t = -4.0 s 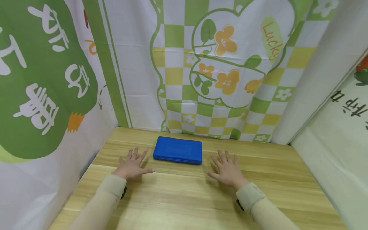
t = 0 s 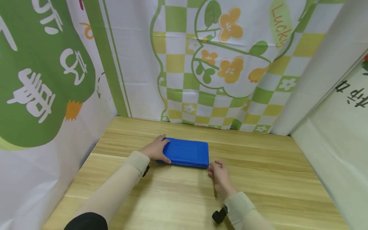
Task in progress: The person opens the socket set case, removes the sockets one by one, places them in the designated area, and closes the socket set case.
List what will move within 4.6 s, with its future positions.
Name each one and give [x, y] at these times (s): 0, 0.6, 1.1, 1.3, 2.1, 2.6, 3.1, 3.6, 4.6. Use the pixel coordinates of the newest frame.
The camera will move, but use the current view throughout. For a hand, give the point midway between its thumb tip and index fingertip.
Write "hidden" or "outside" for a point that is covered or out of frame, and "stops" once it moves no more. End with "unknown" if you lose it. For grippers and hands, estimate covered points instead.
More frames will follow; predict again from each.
left hand: [173, 150] [173, 149] [174, 149] [174, 149] [173, 149] [173, 149] [174, 150] [173, 150] [170, 131]
right hand: [212, 162] [194, 166] [192, 164] [190, 163] [197, 166] [210, 157] [209, 158] [209, 159] [209, 162]

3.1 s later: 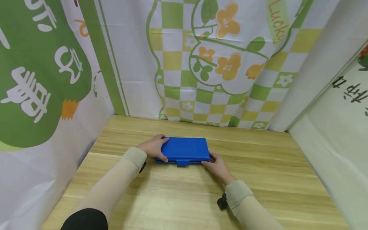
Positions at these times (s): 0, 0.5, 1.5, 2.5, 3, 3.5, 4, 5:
left hand: [172, 148] [171, 148] [168, 129] [164, 120] [161, 125] [163, 133] [165, 144] [163, 165]
right hand: [207, 155] [208, 156] [208, 160] [206, 165] [206, 167] [206, 171] [206, 174] [208, 176]

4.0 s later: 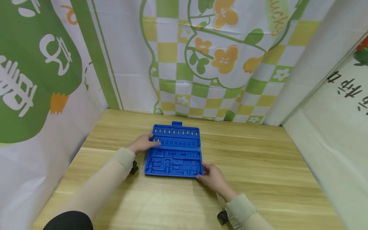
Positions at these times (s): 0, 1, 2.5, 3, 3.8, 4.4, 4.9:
small silver bit socket: [158, 141] [158, 141] hidden [155, 141] [168, 136] [197, 136] [211, 145]
left hand: [160, 139] [159, 160] unknown
right hand: [202, 169] [203, 171] [164, 139] [162, 140] [173, 131] [200, 132] [213, 140]

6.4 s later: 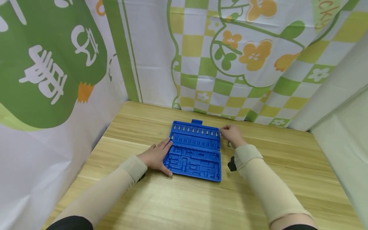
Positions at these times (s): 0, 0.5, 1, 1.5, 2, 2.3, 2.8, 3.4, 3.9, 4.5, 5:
small silver bit socket: [172, 137] [172, 137] [172, 137] [171, 138] [171, 140] [171, 141] [171, 141] [186, 132] [216, 134] [224, 137] [232, 140]
right hand: [221, 130] [188, 130] [179, 134] [176, 134] [175, 136] [176, 138] [174, 137] [190, 128] [219, 128] [226, 132] [234, 135]

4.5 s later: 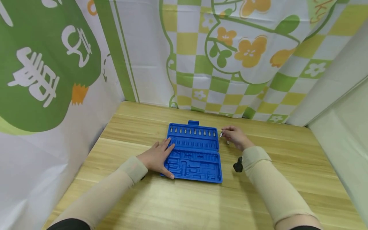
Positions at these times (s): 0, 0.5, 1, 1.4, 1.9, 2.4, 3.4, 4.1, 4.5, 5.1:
small silver bit socket: [221, 135] [230, 138] [232, 142] stops
right hand: [224, 130] [231, 133] [234, 139] [233, 141] [233, 141] [230, 134] [215, 131] stops

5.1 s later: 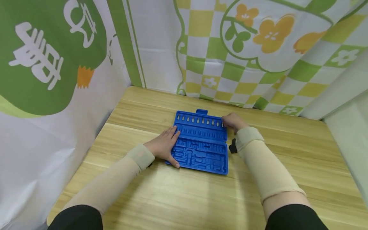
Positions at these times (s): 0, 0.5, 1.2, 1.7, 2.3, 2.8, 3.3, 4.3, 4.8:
small silver bit socket: [223, 125] [223, 125] [224, 123] [224, 124] [227, 119] [237, 123] [247, 128] [243, 134] [244, 134]
right hand: [226, 121] [226, 119] [225, 121] [225, 121] [230, 115] [239, 118] [247, 124] [247, 132] [246, 132]

